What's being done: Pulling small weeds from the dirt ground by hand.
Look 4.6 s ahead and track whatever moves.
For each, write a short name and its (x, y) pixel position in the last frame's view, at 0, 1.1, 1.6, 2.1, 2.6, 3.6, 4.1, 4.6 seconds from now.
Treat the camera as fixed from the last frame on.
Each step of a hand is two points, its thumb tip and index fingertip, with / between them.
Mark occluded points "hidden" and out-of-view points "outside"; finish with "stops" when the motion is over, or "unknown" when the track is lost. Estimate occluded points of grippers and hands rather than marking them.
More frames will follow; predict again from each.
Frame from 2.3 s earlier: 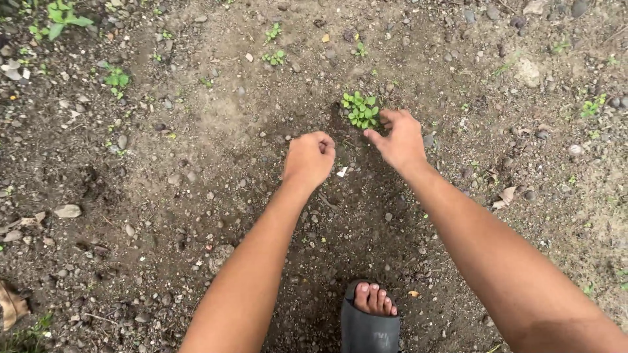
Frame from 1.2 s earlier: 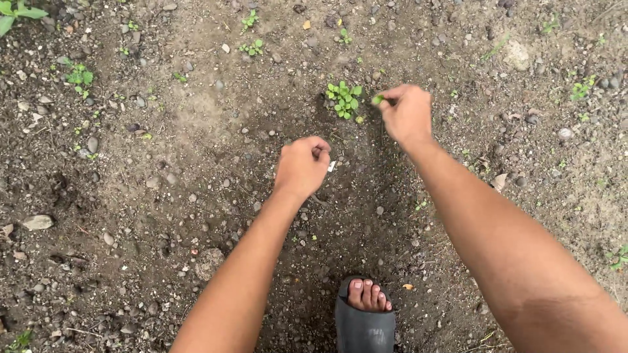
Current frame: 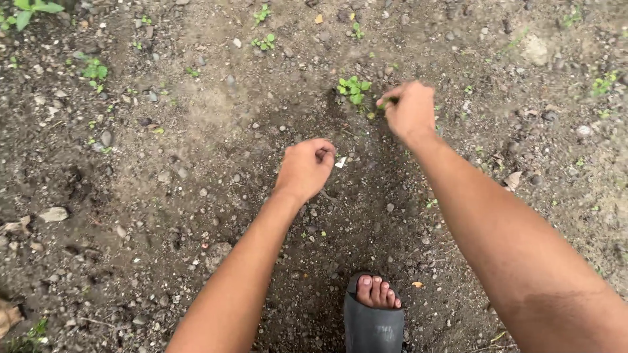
leafy green weed sprig: (357, 90) (365, 87) (363, 95) (397, 77) (398, 89) (418, 70) (403, 73) (374, 51)
small green weed clump: (344, 86) (344, 86) (344, 86) (344, 86) (343, 97) (338, 121) (344, 129) (336, 115)
left hand: (329, 156)/(336, 152) (330, 157)/(337, 152) (333, 141)/(340, 138) (346, 98)/(344, 71) (333, 101)/(340, 97) (345, 123)/(349, 120) (353, 133)/(353, 126) (350, 119)/(351, 113)
right hand: (392, 102)/(380, 98) (380, 95)/(374, 88) (375, 100)/(361, 87) (386, 81)/(390, 76) (391, 100)/(389, 93) (412, 71)/(419, 68) (410, 77)/(406, 67) (374, 56)/(376, 47)

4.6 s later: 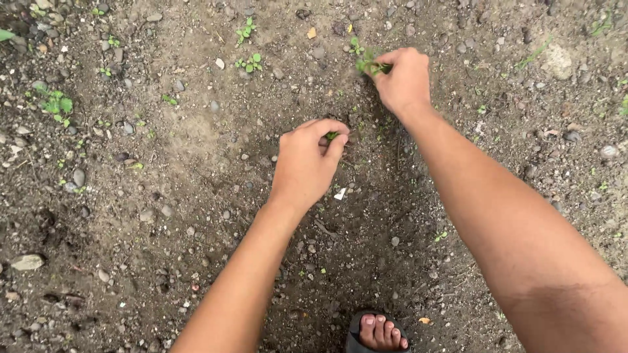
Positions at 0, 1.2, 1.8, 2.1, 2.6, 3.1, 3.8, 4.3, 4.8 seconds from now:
leafy green weed sprig: (370, 65) (381, 70) (374, 73) (359, 77) (371, 77) (379, 70) (370, 74) (379, 66) (370, 69)
small green weed clump: (331, 136) (314, 147) (315, 150) (319, 152) (317, 154) (317, 174) stops
left hand: (346, 139)/(347, 131) (327, 150)/(329, 142) (326, 152)/(328, 146) (330, 154)/(334, 149) (327, 155)/(331, 150) (327, 177)/(329, 170) stops
right hand: (372, 68)/(373, 59) (393, 73)/(385, 62) (395, 73)/(384, 63) (361, 89)/(363, 74) (383, 78)/(378, 67) (397, 72)/(390, 60) (382, 68)/(373, 62) (389, 71)/(388, 58) (383, 69)/(377, 64)

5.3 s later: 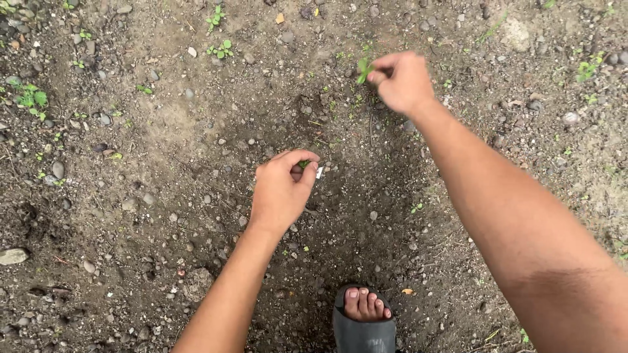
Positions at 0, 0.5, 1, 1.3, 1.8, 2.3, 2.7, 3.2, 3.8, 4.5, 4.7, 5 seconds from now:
leafy green weed sprig: (364, 70) (351, 89) (354, 87) (359, 86) (265, 198) (125, 268) outside outside outside outside stops
small green weed clump: (303, 164) (299, 165) (297, 165) (294, 164) (154, 229) outside outside outside outside hidden hidden hidden
left hand: (314, 164)/(317, 159) (311, 167)/(314, 161) (309, 167)/(312, 161) (303, 166)/(308, 159) (166, 238)/(175, 222) outside outside outside outside outside outside outside
right hand: (372, 74)/(366, 70) (356, 97)/(358, 87) (363, 91)/(363, 86) (359, 98)/(358, 98) (267, 211)/(263, 205) (140, 272)/(139, 263) outside outside outside outside outside outside

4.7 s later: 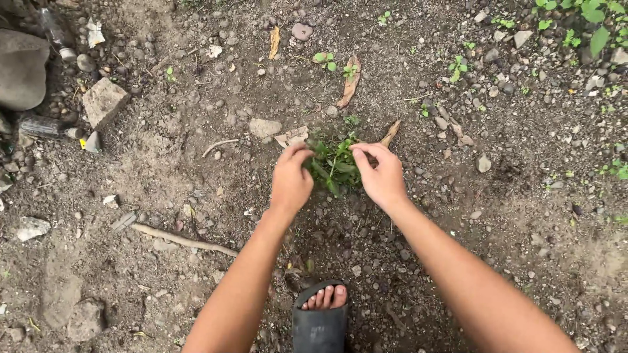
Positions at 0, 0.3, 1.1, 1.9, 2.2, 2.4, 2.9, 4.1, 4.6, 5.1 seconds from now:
small-leaved weed seedling: (349, 72) (349, 72) (338, 77) hidden hidden hidden hidden hidden hidden hidden
left hand: (301, 168)/(313, 154) (306, 138)/(306, 131) (338, 91)/(333, 76) (314, 88)/(319, 83) (323, 86)/(324, 82) (330, 83)/(329, 80) (326, 102)/(316, 110) (323, 124)/(319, 111) (310, 84)/(317, 74) (303, 85)/(313, 74)
right hand: (355, 155)/(351, 149) (358, 145)/(353, 142) (378, 141)/(372, 138) (370, 141)/(364, 138) (369, 140)/(364, 137) (369, 141)/(364, 139) (371, 142)/(366, 139) (352, 149)/(349, 139) (362, 139)/(357, 132) (364, 141)/(360, 135)

